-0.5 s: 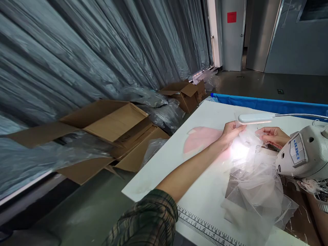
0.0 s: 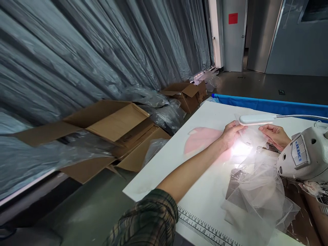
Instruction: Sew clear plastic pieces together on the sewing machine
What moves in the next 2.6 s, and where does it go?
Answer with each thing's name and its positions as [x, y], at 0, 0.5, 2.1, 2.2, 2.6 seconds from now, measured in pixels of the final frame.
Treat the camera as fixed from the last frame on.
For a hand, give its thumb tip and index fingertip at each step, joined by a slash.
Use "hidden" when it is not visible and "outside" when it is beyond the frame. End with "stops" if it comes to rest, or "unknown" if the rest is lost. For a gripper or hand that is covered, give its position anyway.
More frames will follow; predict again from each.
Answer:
translucent white plastic sheet: [256, 174] [257, 174] [244, 156] [245, 156] [241, 164]
left hand: [246, 125]/[242, 123] [246, 125]/[242, 123] [229, 103]/[223, 96] [228, 101]/[222, 94] [237, 120]/[235, 116]

